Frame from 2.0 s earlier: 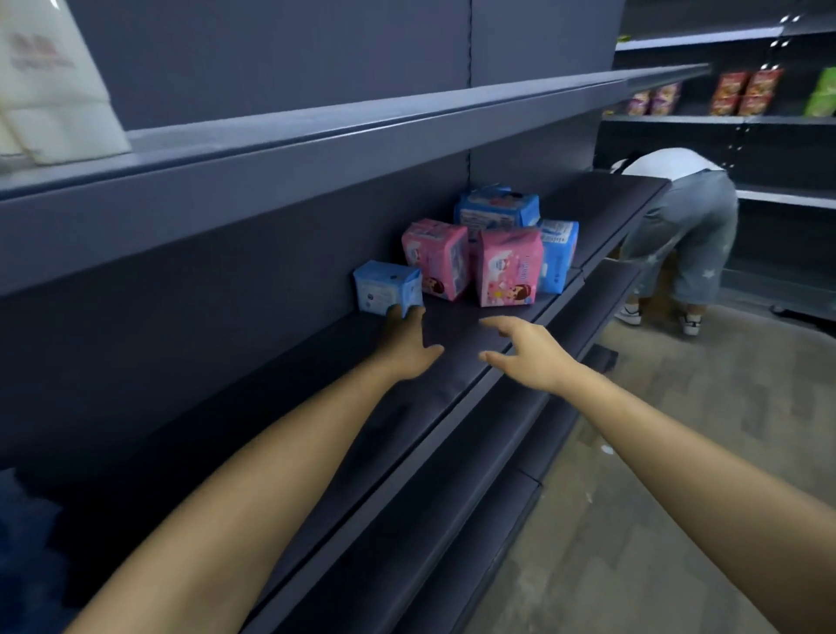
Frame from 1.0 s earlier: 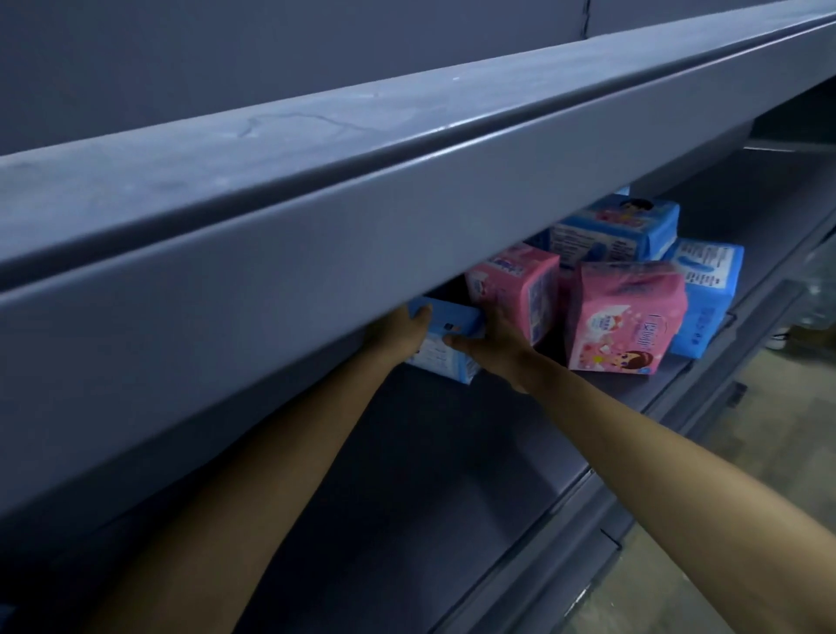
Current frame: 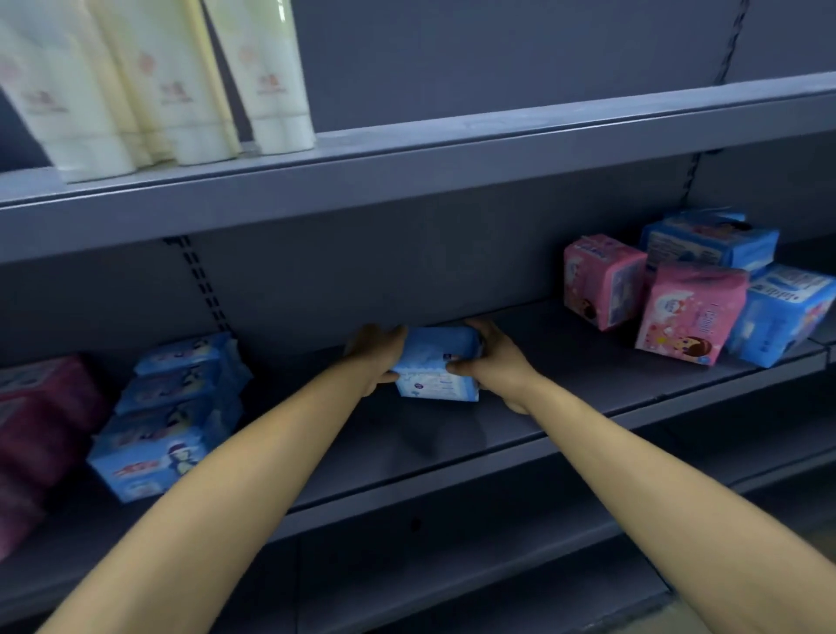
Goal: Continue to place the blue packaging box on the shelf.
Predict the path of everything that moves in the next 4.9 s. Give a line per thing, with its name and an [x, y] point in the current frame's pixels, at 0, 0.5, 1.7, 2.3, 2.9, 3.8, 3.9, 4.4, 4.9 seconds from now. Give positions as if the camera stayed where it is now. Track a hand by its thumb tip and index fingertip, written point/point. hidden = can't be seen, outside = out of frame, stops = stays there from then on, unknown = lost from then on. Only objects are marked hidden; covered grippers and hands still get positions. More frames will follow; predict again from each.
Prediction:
small light blue pad pack: [438, 362] [342, 354] [165, 365] [169, 340] [171, 328] stops
left hand: [400, 320]/[389, 326] [298, 317]/[299, 326] [159, 373]/[141, 328] [156, 333]/[141, 303] [156, 336]/[142, 299] [156, 361]/[142, 294] [155, 361]/[142, 294] [153, 365]/[138, 295] [168, 346]/[142, 274]
right hand: [443, 365]/[457, 324] [352, 339]/[363, 316] [199, 359]/[189, 327] [197, 347]/[199, 303] [196, 333]/[197, 289] [205, 353]/[188, 283] [206, 351]/[188, 283] [206, 347]/[186, 283] [201, 348]/[201, 270]

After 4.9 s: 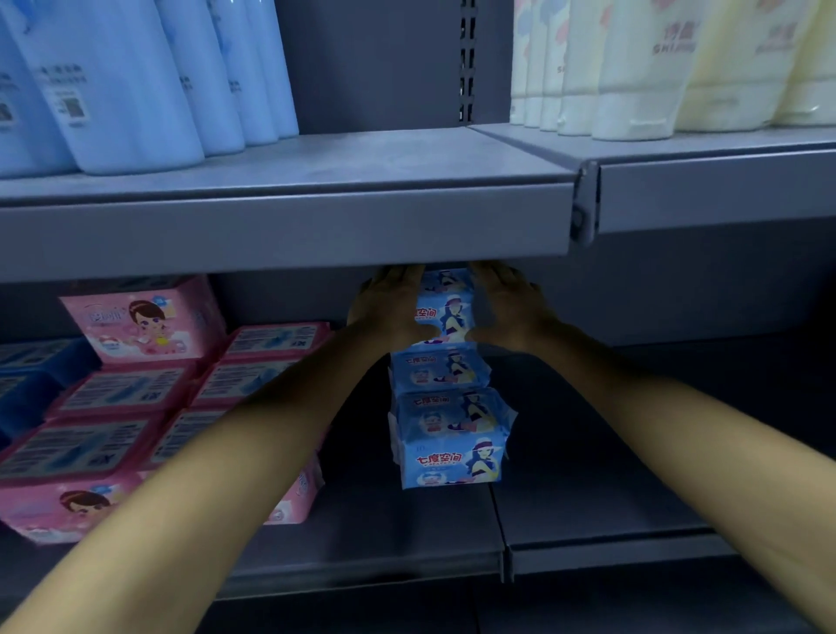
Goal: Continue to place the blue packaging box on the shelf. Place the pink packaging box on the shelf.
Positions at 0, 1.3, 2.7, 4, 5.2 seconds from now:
pink pad pack with cartoon girl: hidden outside outside outside [291, 488]
left hand: [440, 330]/[419, 251] outside outside [813, 353]/[786, 315] [250, 458]/[223, 397]
right hand: [465, 336]/[473, 253] outside outside outside [312, 433]/[310, 381]

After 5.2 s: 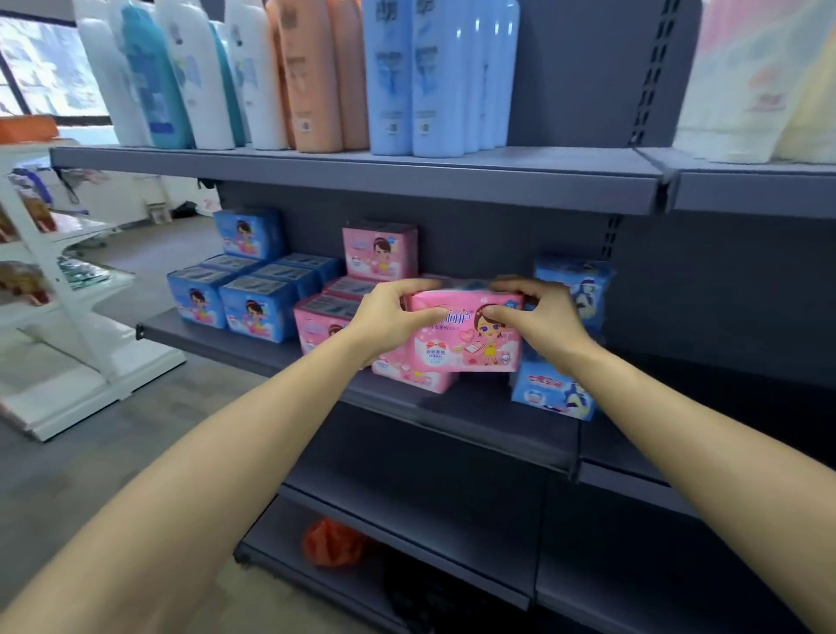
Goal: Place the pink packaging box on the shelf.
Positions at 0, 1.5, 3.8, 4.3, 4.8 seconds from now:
pink pad pack with cartoon girl: [465, 329] [441, 265] stops
left hand: [447, 311]/[437, 283] [426, 264]/[435, 232] unknown
right hand: [480, 311]/[485, 285] [452, 261]/[466, 244] [444, 268]/[455, 229] [447, 267]/[453, 229] [452, 268]/[458, 230]

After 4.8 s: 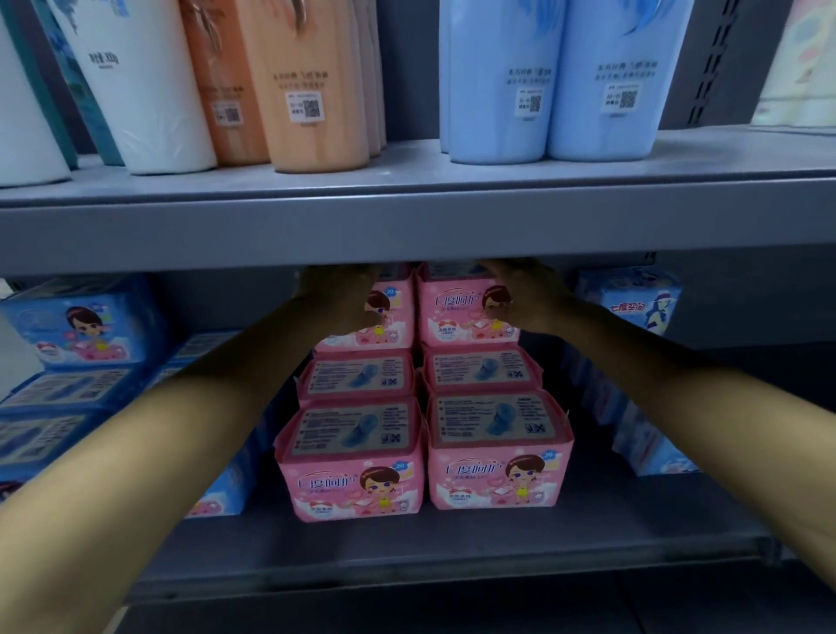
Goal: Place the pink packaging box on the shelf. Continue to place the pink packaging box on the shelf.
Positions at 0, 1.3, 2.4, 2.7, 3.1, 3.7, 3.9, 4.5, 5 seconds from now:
left hand: [385, 315]/[378, 255] outside outside outside outside outside outside outside outside
right hand: [484, 312]/[475, 257] outside outside outside outside outside outside outside outside

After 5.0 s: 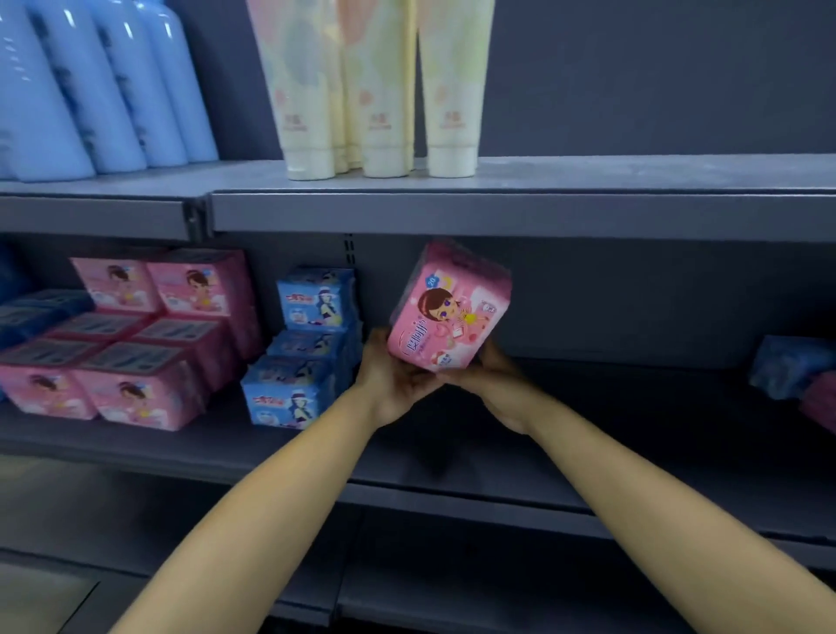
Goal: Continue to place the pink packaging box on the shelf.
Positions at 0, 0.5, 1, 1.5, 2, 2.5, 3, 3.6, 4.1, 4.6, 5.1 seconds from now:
pink pad pack with cartoon girl: [448, 307] [307, 327] [135, 372] [104, 292] [102, 283] [15, 287] [0, 283] [20, 292] [46, 293] [62, 293] [69, 294]
left hand: [395, 329]/[439, 331] [301, 365]/[322, 368] [77, 352]/[121, 356] [51, 273]/[106, 301] [62, 270]/[110, 284] [36, 311]/[65, 299] [13, 276]/[48, 277] [36, 293]/[56, 279] [41, 257]/[83, 273] [63, 265]/[80, 271] [93, 263]/[113, 268]
right hand: [434, 382]/[448, 328] [340, 359]/[361, 298] [180, 389]/[201, 322] [143, 312]/[155, 261] [170, 309]/[167, 243] [7, 276]/[75, 235] [28, 306]/[31, 242] [75, 305]/[52, 269] [94, 302]/[87, 260] [109, 300]/[105, 251] [89, 312]/[103, 268]

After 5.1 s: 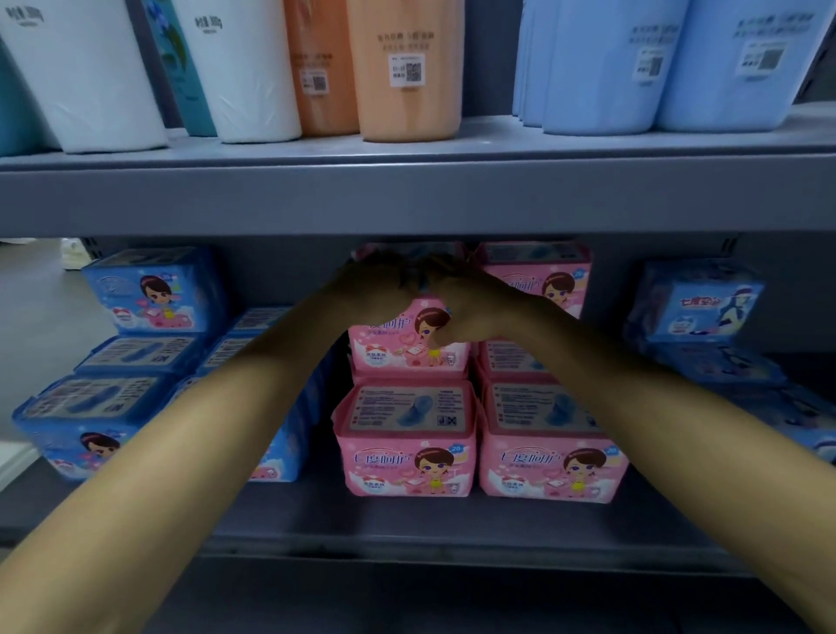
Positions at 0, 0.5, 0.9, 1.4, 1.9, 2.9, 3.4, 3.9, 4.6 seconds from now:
left hand: [400, 272]/[400, 276] [416, 266]/[401, 274] [417, 277]/[416, 265] [407, 270]/[405, 257] [411, 274]/[409, 258] [378, 349]/[412, 259] [397, 313]/[380, 306] [368, 365]/[371, 361] [658, 385]/[657, 383]
right hand: [426, 345]/[412, 278] [426, 345]/[411, 277] [417, 347]/[413, 289] [417, 347]/[407, 281] [419, 341]/[406, 274] [450, 340]/[419, 256] [415, 314]/[394, 303] [463, 355]/[457, 353] [738, 375]/[720, 380]

